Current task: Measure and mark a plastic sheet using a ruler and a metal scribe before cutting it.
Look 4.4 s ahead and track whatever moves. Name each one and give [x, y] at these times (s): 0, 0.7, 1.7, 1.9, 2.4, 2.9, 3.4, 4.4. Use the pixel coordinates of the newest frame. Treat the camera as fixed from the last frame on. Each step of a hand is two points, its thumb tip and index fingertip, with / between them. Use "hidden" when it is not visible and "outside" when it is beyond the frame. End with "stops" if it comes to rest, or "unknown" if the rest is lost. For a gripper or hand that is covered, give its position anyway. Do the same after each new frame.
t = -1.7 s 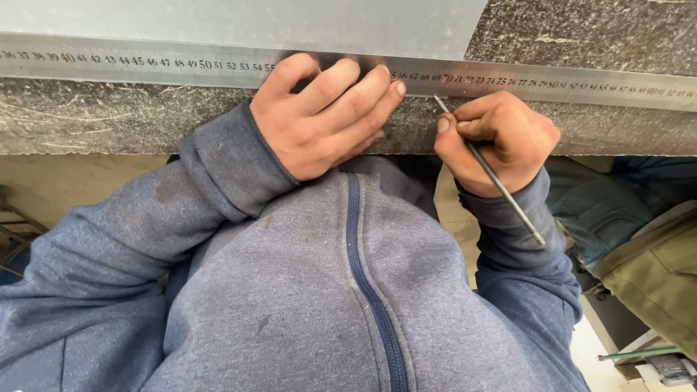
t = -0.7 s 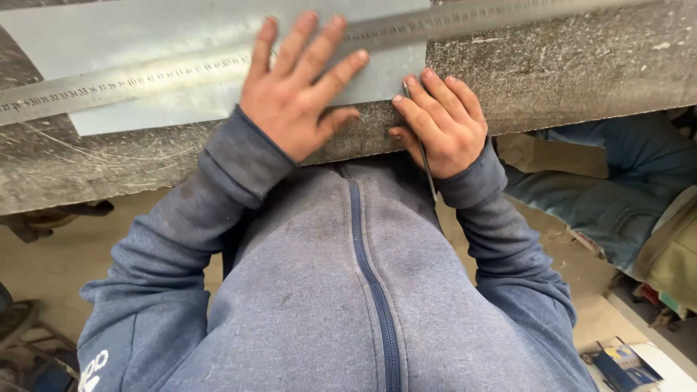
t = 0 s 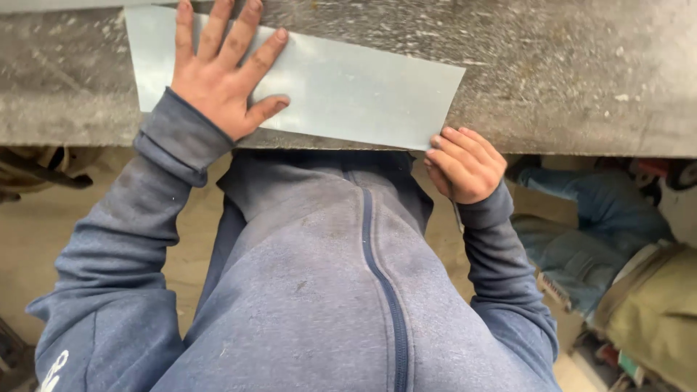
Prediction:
long steel ruler: [314, 36] [228, 1] [228, 1] [228, 1] hidden hidden hidden hidden
thin metal scribe: [454, 207] hidden [520, 30] stops
long translucent plastic sheet: [300, 85] [177, 90] [177, 90] [177, 90] [177, 90] [177, 90] [211, 97] [280, 103]
brass-handled scissors: hidden outside [144, 139] [182, 155] [436, 157] [375, 207] [437, 191] [479, 103]
left hand: [288, 100]/[280, 31] outside unknown
right hand: [433, 151]/[436, 147] [588, 30]/[584, 26] [437, 112]/[432, 94] [328, 187]/[312, 162] [412, 172]/[412, 171] [400, 252]/[391, 240] [409, 240]/[407, 195] [421, 151]/[430, 124]

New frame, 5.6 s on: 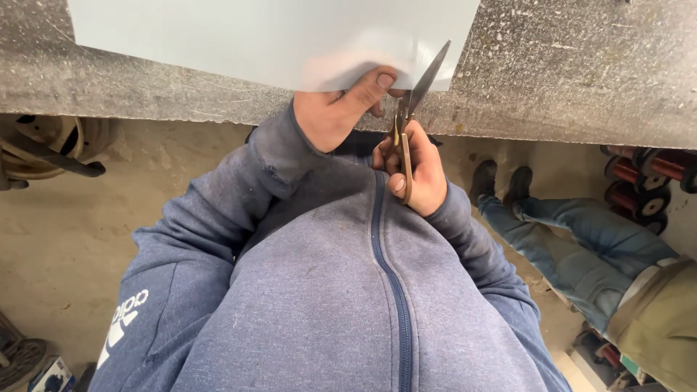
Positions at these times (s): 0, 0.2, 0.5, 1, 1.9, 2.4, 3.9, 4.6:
long translucent plastic sheet: [272, 33] [271, 33] [270, 33] [269, 35] [268, 33] [268, 31] [259, 47] [254, 56]
brass-handled scissors: [404, 114] [403, 116] [402, 117] [403, 117] [406, 118] [406, 113] [409, 124] [418, 119]
left hand: [383, 81]/[395, 71] [381, 79]/[395, 69] [382, 82]/[395, 73] [384, 84]/[395, 73] [384, 86]/[397, 74] [382, 87]/[395, 75] [388, 124]/[397, 123] [390, 136]/[400, 131]
right hand: [395, 183]/[387, 145] [392, 183]/[387, 145] [392, 183]/[388, 146] [389, 182]/[388, 144] [386, 183]/[390, 153] [381, 176]/[390, 156] [387, 169]/[391, 152] [393, 164]/[392, 139]

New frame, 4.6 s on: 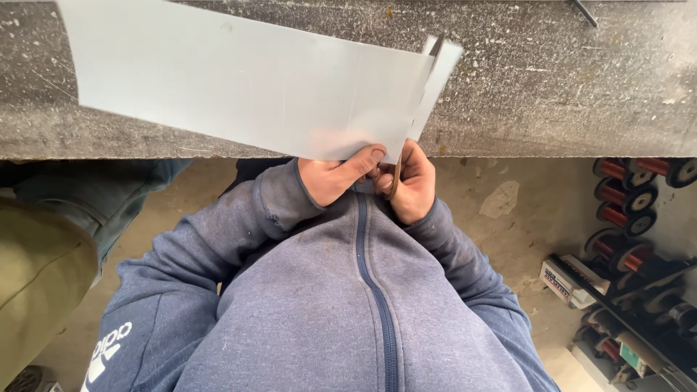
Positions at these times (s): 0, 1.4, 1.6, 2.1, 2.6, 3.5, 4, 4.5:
long translucent plastic sheet: [245, 82] [138, 75] stops
brass-handled scissors: [409, 131] [533, 47] stops
narrow translucent plastic strip: [438, 85] [402, 121] [453, 138] [462, 120] [423, 142] [439, 120] [447, 115] [469, 104]
left hand: [376, 153]/[387, 146] [369, 146]/[379, 139] [440, 127]/[461, 120] [469, 113]/[467, 100] [430, 121]/[460, 110] [460, 89]/[472, 74] [467, 89]/[472, 79] [462, 96]/[454, 91]
right hand: [383, 178]/[383, 153] [434, 146]/[441, 126] [453, 135]/[465, 121] [482, 121]/[485, 107] [453, 110]/[448, 119] [473, 91]/[485, 80] [470, 88]/[487, 90] [487, 83]/[481, 75]

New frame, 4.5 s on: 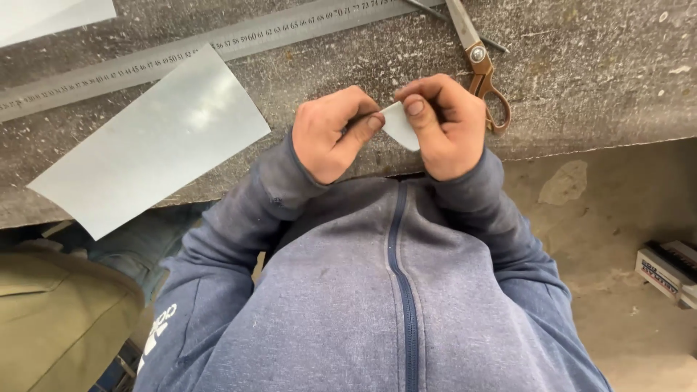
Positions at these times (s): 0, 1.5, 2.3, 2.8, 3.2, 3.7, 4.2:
narrow translucent plastic strip: [400, 124] [407, 121] [383, 132] [377, 141] [376, 146] [380, 149] [410, 147]
left hand: [381, 120]/[374, 117] [357, 130]/[354, 68] [377, 121]/[380, 99] [377, 128]/[380, 103] [381, 128]/[380, 113] [377, 134]/[383, 125] [391, 115]/[389, 109]
right hand: [404, 104]/[403, 97] [438, 104]/[460, 75] [400, 119]/[405, 105] [393, 122]/[399, 108] [393, 120]/[400, 112] [384, 133]/[403, 128] [407, 125]/[420, 111]

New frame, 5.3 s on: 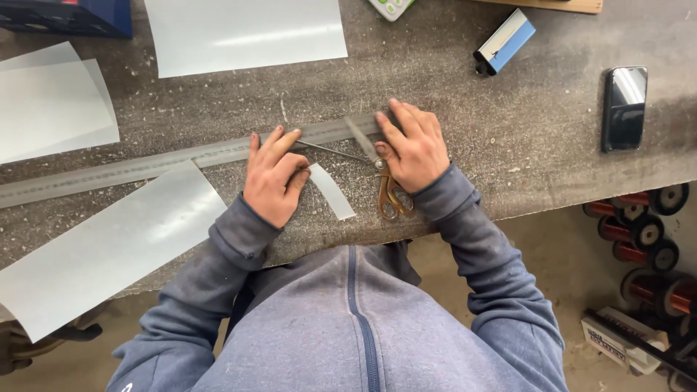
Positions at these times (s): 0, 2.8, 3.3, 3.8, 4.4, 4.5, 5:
long steel ruler: [153, 166] [173, 159] stops
narrow translucent plastic strip: [331, 192] [421, 208] [435, 181] [409, 190] [388, 203] [389, 200] [396, 199]
blue finned motor housing: hidden hidden hidden [510, 127] [497, 156] stops
brown cardboard piece: [550, 4] hidden hidden [441, 141] [467, 165] stops
left hand: [305, 172]/[303, 165] [392, 192]/[395, 186] [404, 180]/[407, 173] [373, 183]/[380, 171] [366, 190]/[372, 190] [367, 187]/[370, 187] [375, 185]/[380, 184]

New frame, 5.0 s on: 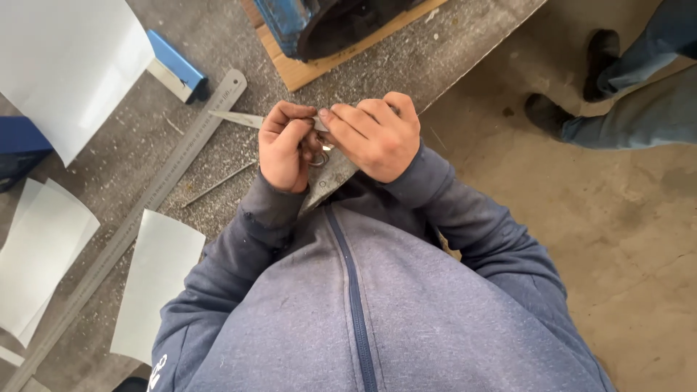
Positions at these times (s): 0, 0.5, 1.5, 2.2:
narrow translucent plastic strip: [321, 124] [374, 6] hidden hidden
left hand: [304, 121]/[307, 116] [347, 171]/[358, 147] [363, 175]/[375, 165] [364, 182]/[374, 168]
right hand: [328, 128]/[325, 109] [381, 17]/[386, 0] [375, 8]/[386, 7] [374, 15]/[393, 3]

